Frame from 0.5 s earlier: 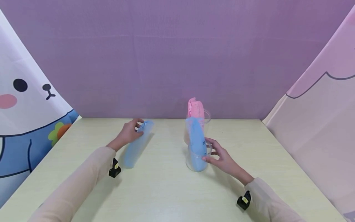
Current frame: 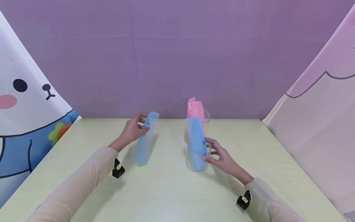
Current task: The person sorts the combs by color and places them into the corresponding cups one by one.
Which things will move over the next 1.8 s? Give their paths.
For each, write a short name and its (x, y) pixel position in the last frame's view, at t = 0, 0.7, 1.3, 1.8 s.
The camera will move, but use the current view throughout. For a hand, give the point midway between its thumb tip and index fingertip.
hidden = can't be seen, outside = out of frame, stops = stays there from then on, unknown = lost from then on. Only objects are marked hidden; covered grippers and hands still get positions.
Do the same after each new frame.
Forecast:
light blue comb: (146, 139) (162, 125) (171, 118) (181, 118)
left hand: (146, 122) (156, 113) (161, 107) (172, 108)

